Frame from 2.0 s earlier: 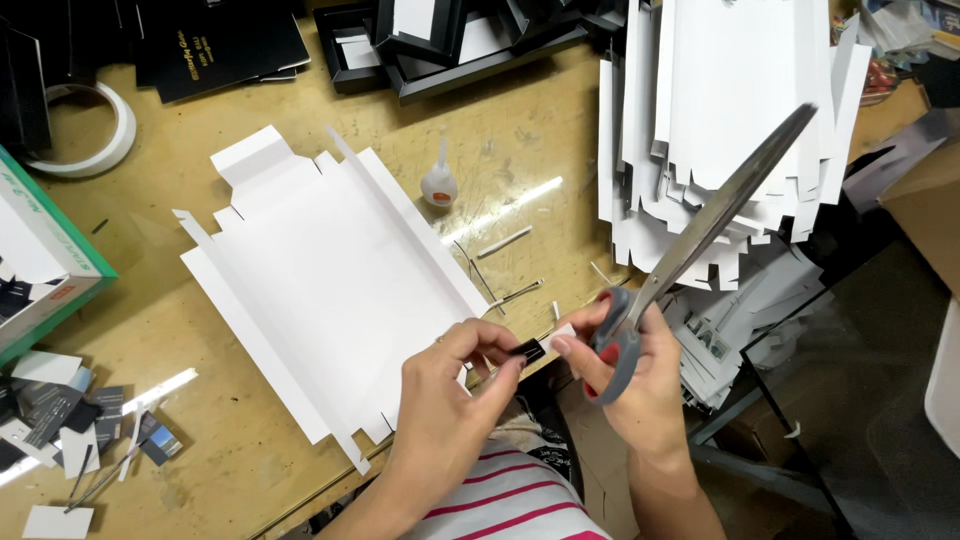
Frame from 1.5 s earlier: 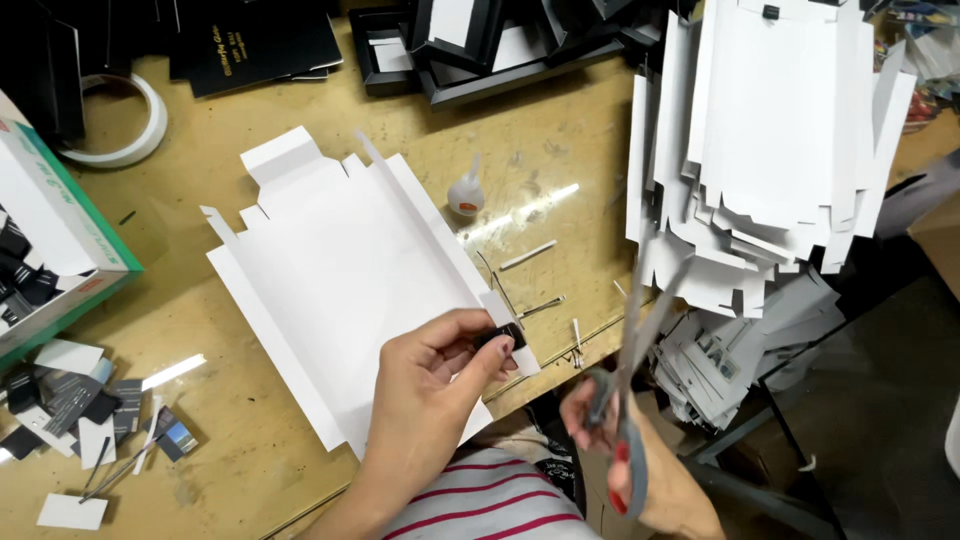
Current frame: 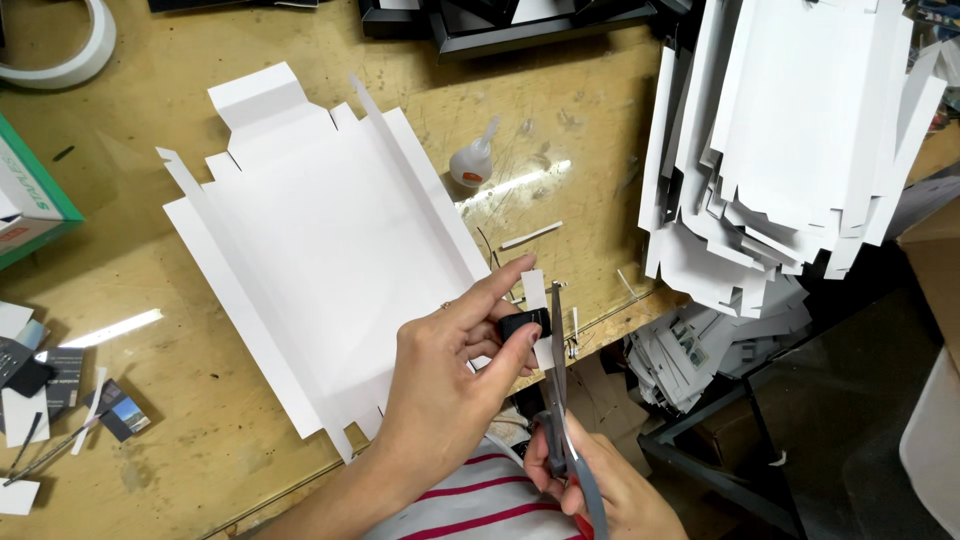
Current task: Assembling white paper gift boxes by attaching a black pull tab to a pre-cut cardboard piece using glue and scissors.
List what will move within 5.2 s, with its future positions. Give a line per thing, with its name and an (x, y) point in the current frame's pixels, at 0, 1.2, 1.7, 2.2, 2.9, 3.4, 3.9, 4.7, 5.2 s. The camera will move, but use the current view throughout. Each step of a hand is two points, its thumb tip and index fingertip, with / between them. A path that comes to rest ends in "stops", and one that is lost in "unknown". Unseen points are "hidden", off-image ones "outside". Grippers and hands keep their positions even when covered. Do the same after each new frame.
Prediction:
grey and red scissors: (558, 397) (565, 408) (573, 414) (580, 422) (581, 419) (584, 424) (580, 311) (583, 276) (583, 276)
black pull tab on white strip: (528, 324) (553, 339) (574, 357) (585, 366) (590, 372) (594, 377) (563, 369) (312, 230) (243, 163)
white pre-cut cardboard box blank: (333, 262) (333, 262) (333, 262) (333, 262) (333, 262) (333, 262) (333, 262) (333, 262) (374, 304)
left hand: (535, 334)/(533, 257) (555, 343)/(545, 368) (572, 356)/(551, 386) (576, 367)/(554, 399) (585, 369)/(550, 404) (587, 376)/(552, 403) (560, 372)/(547, 406) (218, 150)/(231, 155) (241, 150)/(248, 116)
right hand: (565, 498)/(538, 472) (560, 476)/(525, 451) (566, 481)/(518, 441) (582, 499)/(537, 423) (572, 480)/(535, 471) (571, 483)/(531, 438) (583, 375)/(579, 361) (333, 238)/(325, 240) (256, 173)/(271, 179)

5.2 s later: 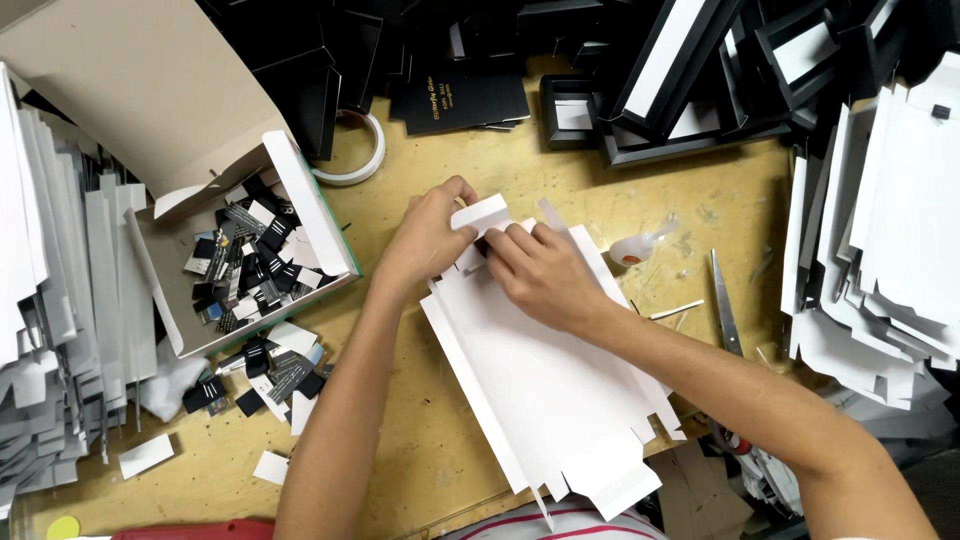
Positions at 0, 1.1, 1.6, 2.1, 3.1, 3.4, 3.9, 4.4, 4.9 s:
black pull tab on white strip: (483, 246) (486, 263) (489, 265) stops
left hand: (469, 234)/(476, 211) (471, 244)/(480, 240) (482, 251)/(478, 241) (478, 251)/(475, 241) (476, 254)/(473, 244) (482, 245)/(472, 244) (484, 244)/(489, 245) (482, 251)/(480, 256) (478, 251)/(474, 257)
right hand: (491, 254)/(499, 258) (503, 271)/(496, 265) (509, 278)/(503, 270) (507, 275)/(499, 268) (510, 270)/(503, 269) (508, 269)/(502, 269) (511, 269)/(506, 269) (521, 292)/(511, 273) (519, 309)/(508, 281)

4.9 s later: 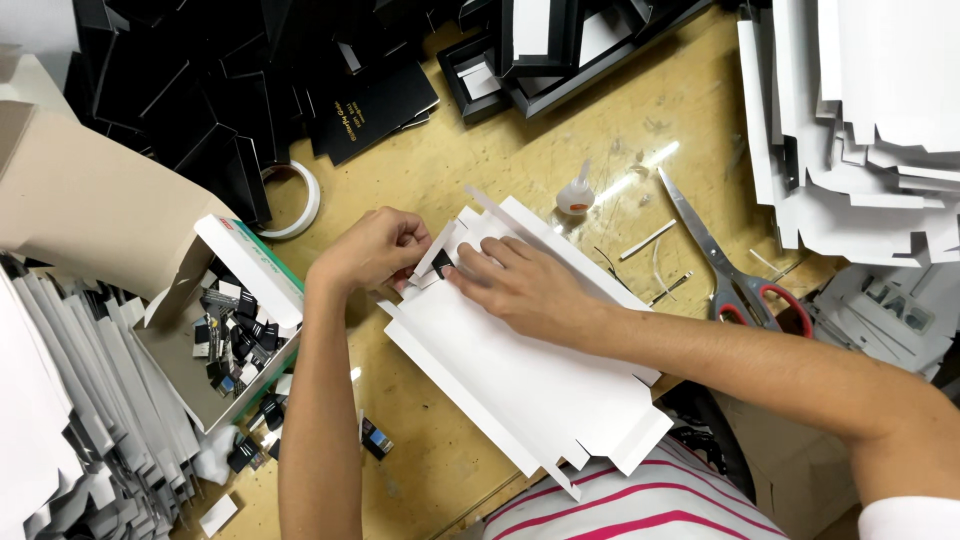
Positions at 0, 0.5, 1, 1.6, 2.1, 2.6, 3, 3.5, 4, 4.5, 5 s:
black pull tab on white strip: (442, 264) (443, 267) (442, 260) (441, 259) (439, 256) (442, 252) (444, 250) (441, 251) (438, 250) (445, 242) (441, 243)
left hand: (424, 254)/(423, 261) (431, 250)/(433, 257) (429, 247)/(424, 252) (422, 251)/(421, 259) (421, 235)/(429, 239) (423, 241)/(426, 242) (407, 243)/(424, 245) (381, 222)/(386, 212) (438, 256)/(434, 246) (433, 251)/(455, 214) (431, 250)/(465, 214)
right hand: (479, 296)/(457, 275) (480, 296)/(452, 272) (481, 295)/(458, 268) (478, 294)/(456, 260) (478, 291)/(454, 256) (476, 290)/(449, 255) (477, 289)/(451, 255) (477, 289)/(455, 251) (474, 293)/(453, 250) (613, 206)/(633, 174) (564, 202)/(568, 163)

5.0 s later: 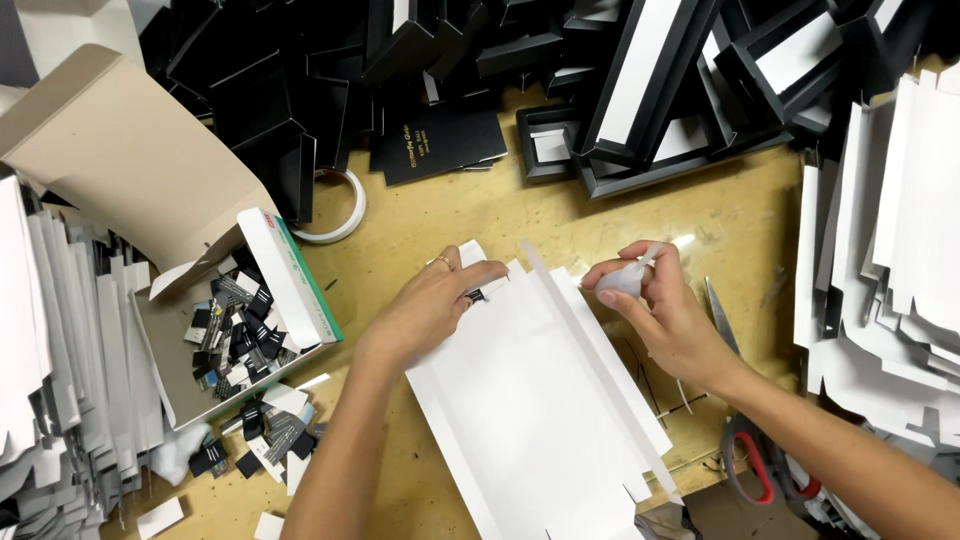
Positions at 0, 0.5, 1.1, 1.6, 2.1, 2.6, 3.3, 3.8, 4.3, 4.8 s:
small white glue bottle: (622, 280) (622, 275) (567, 290) (553, 290) (555, 287) (559, 284) (567, 283) (615, 294) (621, 305) (627, 309)
left hand: (463, 300)/(506, 274) (463, 303)/(501, 279) (465, 305)/(494, 277) (465, 304)/(494, 274) (464, 304)/(493, 275) (464, 304)/(492, 274) (465, 304)/(493, 274) (460, 310)/(479, 292) (461, 307)/(486, 293) (461, 305)/(490, 284)
right hand: (610, 293)/(623, 256) (611, 286)/(614, 266) (560, 282)/(566, 283) (544, 281)/(550, 280) (547, 281)/(551, 281) (551, 277)/(554, 279) (554, 276)/(558, 279) (600, 283)/(597, 286) (609, 295)/(603, 296) (608, 296)/(599, 302)

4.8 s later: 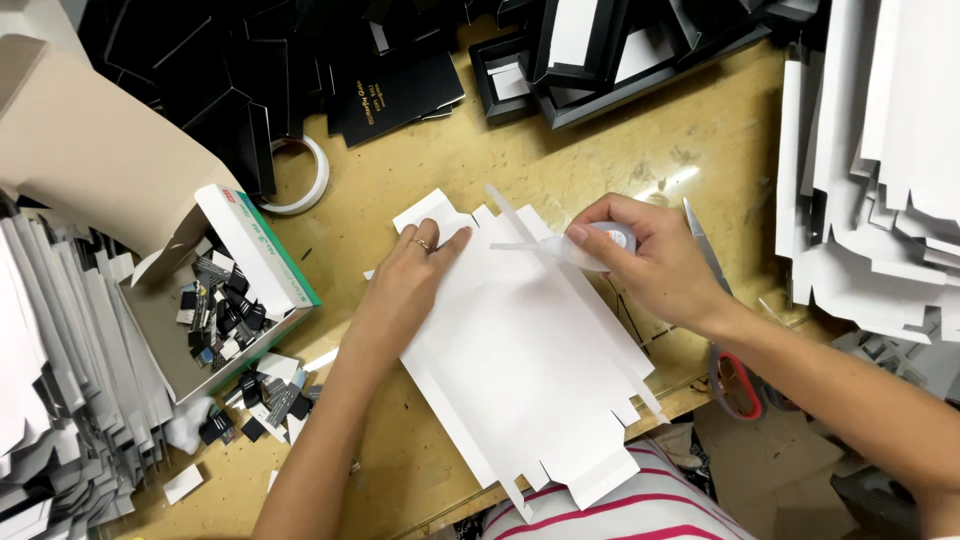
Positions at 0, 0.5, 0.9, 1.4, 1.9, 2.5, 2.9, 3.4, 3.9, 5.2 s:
small white glue bottle: (600, 243) (521, 262) (514, 269) (487, 270) (587, 217) stops
left hand: (438, 261)/(465, 236) (426, 282)/(425, 240) (424, 269)/(424, 242) (421, 266)/(409, 267) (423, 275)/(421, 262) (422, 327)/(430, 310) (427, 341)/(434, 319) (426, 335)/(432, 316) (433, 329)/(438, 314) (435, 297)/(446, 286)
right hand: (574, 231)/(567, 239) (493, 262)/(493, 269) (489, 269)/(492, 273) (467, 275)/(477, 271) (555, 240)/(559, 210) (459, 295)/(458, 279) (419, 267)/(439, 251) (427, 267)/(440, 247) (456, 281)/(449, 273) (698, 329)/(676, 356)

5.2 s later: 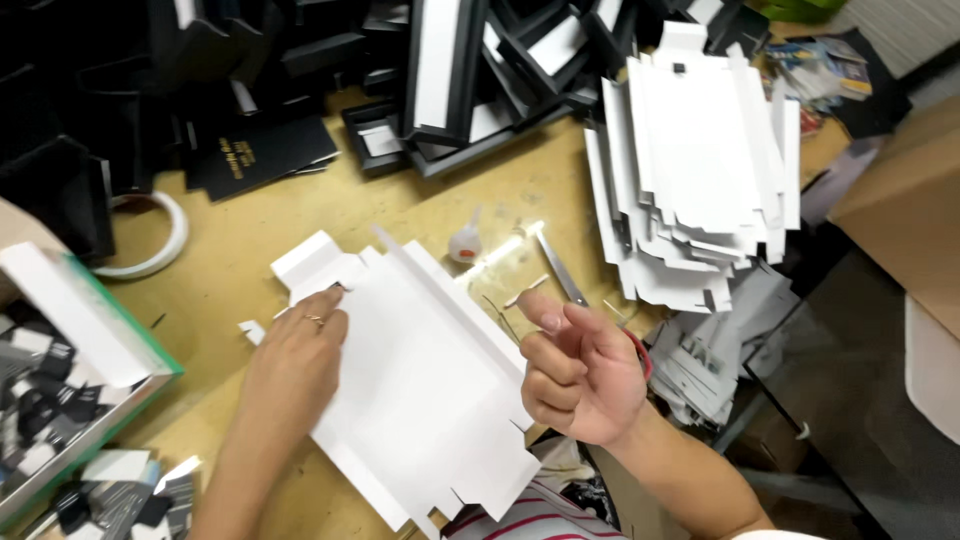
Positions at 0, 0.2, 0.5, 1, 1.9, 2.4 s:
left hand: (330, 339)/(342, 327) (316, 339)/(327, 328) (273, 350)/(304, 336) (267, 391)/(293, 374) (291, 393)/(306, 374) (304, 393)/(313, 376)
right hand: (570, 299)/(559, 321) (551, 381)/(547, 380) (523, 397)/(511, 375) (454, 411)/(454, 406) (345, 340)/(329, 317) (329, 343)/(306, 304)

